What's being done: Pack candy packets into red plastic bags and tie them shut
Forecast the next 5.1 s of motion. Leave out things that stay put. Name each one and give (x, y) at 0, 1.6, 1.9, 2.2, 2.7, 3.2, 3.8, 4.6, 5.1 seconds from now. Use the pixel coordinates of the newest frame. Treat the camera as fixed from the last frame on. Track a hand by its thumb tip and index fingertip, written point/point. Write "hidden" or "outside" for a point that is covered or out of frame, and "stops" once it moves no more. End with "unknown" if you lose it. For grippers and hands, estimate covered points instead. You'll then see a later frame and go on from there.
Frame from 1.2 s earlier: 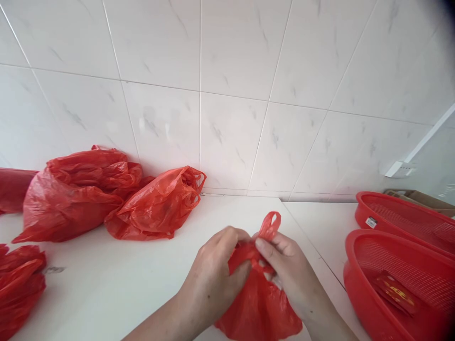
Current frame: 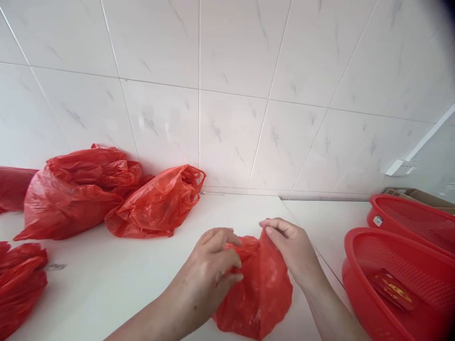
red plastic bag of candy: (256, 289) (231, 273) (207, 273) (160, 274) (62, 277) (48, 279) stops
red plastic bag stuffed with bags: (156, 204) (156, 204) (156, 204) (156, 204) (156, 204) (156, 204) (168, 199) (160, 200) (149, 200)
empty red plastic bag: hidden hidden hidden hidden hidden hidden hidden (173, 192) (207, 188)
left hand: (232, 266)/(239, 274) (247, 333)/(261, 306) unknown

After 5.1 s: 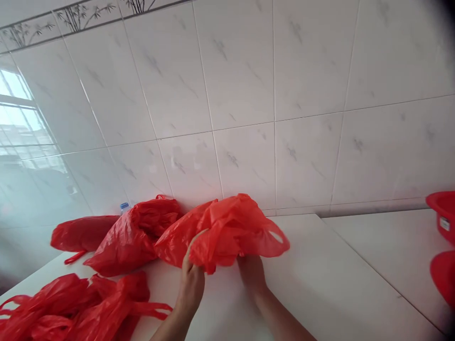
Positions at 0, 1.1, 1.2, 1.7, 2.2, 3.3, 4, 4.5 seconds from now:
red plastic bag for candy: (238, 237) (276, 266) (283, 268) (289, 315) (285, 290) (277, 284) (259, 274) (287, 287)
empty red plastic bag: (231, 216) (237, 225) (239, 228) (238, 247) stops
right hand: (237, 247)/(236, 247) (287, 269)/(285, 260) (291, 269)/(290, 269) (292, 289)/(300, 314) (300, 283)/(299, 303) (306, 288)/(298, 263) (306, 288)/(304, 287) (355, 273)/(350, 267)

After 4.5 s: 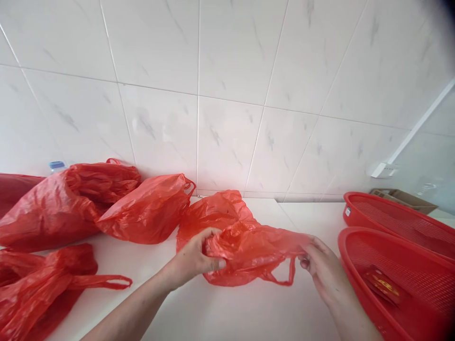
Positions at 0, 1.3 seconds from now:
red plastic bag for candy: (249, 252) (248, 313)
left hand: (226, 262)/(224, 245) (201, 292)/(217, 290)
right hand: (299, 240)/(295, 237) (295, 323)/(284, 332)

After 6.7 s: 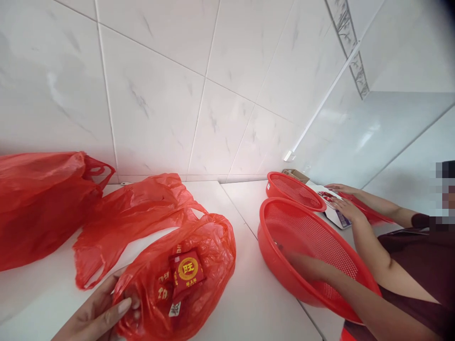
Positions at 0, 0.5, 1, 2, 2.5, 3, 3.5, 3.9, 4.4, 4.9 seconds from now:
red plastic bag for candy: hidden hidden (180, 285) (189, 281) (171, 247) (158, 267) (154, 250) (164, 242) (163, 251) (157, 258)
small red and white candy packet: hidden hidden (273, 220) (179, 260) (179, 260) (179, 260) hidden hidden hidden hidden

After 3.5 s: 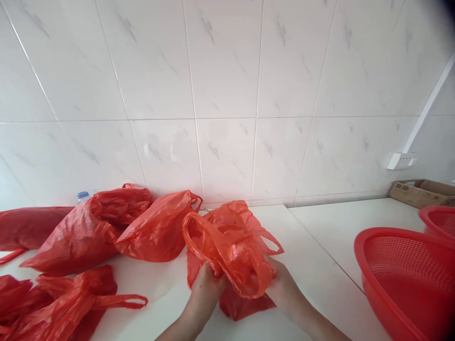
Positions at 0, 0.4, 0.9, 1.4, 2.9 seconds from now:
red plastic bag for candy: (236, 268) (242, 263) (243, 271) (241, 275) (251, 309)
left hand: (244, 273)/(240, 259) (238, 281)/(230, 262) (231, 273)/(236, 278) (244, 308)/(252, 268) (253, 289)/(247, 297)
right hand: (251, 268)/(252, 272) (260, 264)/(253, 264) (254, 283)/(248, 264) (250, 278)/(241, 274) (239, 306)/(236, 306)

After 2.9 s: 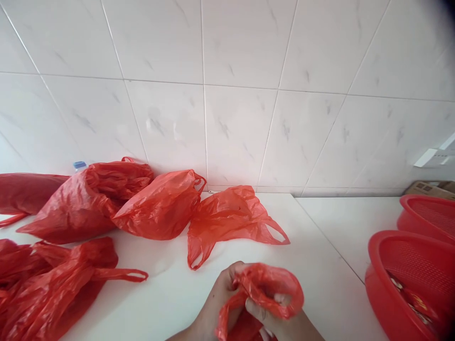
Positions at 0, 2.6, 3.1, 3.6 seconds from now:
red plastic bag for candy: (257, 303) (278, 306) (247, 273) outside
left hand: (262, 284)/(254, 290) outside/(296, 320) (233, 323)/(241, 304) outside
right hand: (246, 301)/(239, 294) (291, 239)/(288, 247) unknown

